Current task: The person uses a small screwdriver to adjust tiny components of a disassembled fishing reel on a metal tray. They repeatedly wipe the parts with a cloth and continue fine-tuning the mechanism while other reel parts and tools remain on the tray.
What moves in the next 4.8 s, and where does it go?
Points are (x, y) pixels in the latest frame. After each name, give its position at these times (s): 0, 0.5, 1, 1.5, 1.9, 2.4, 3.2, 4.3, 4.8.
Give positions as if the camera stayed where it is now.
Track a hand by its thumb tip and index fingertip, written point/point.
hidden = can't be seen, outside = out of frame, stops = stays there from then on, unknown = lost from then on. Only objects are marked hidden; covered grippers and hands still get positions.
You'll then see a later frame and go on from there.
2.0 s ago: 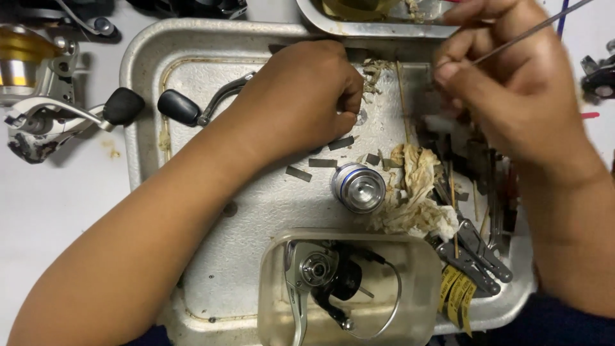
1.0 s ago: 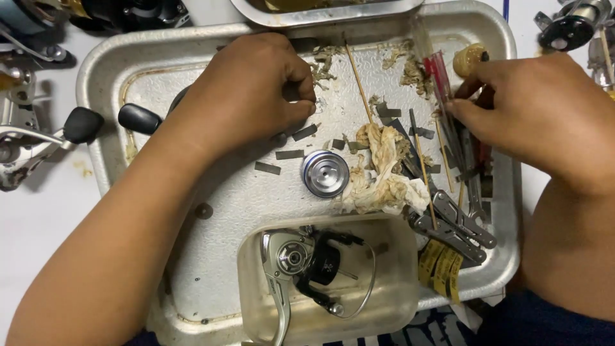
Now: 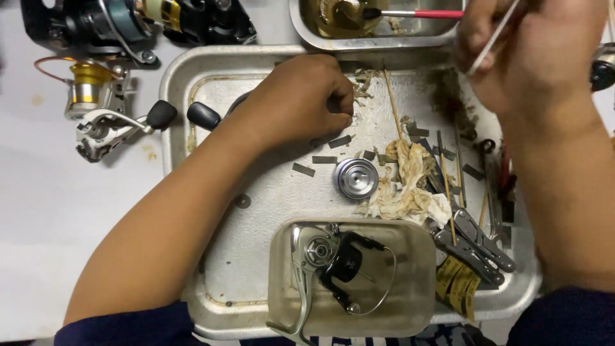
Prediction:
magenta-handled flat screwdriver: (504, 21) (461, 38) (447, 51) (438, 63) (439, 71) (443, 76) (445, 83) stops
right hand: outside/(484, 33) (383, 89)/(395, 81) (375, 101)/(394, 87) (369, 104)/(381, 98) (370, 105)/(385, 104) (369, 107)/(387, 108) (372, 107)/(390, 118) stops

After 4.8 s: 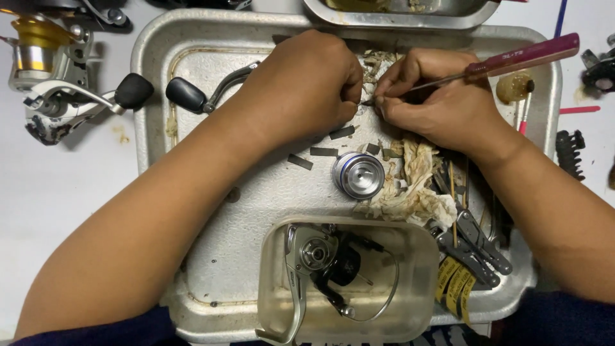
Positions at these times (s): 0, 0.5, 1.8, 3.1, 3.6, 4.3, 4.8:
magenta-handled flat screwdriver: (471, 73) (471, 71) (475, 76) (470, 78) (482, 49) (472, 49) (473, 80)
right hand: (382, 96)/(403, 105) (381, 94)/(402, 103) (388, 93)/(408, 109) (383, 96)/(403, 107) (390, 92)/(412, 85) (379, 90)/(406, 82) (380, 97)/(410, 103)

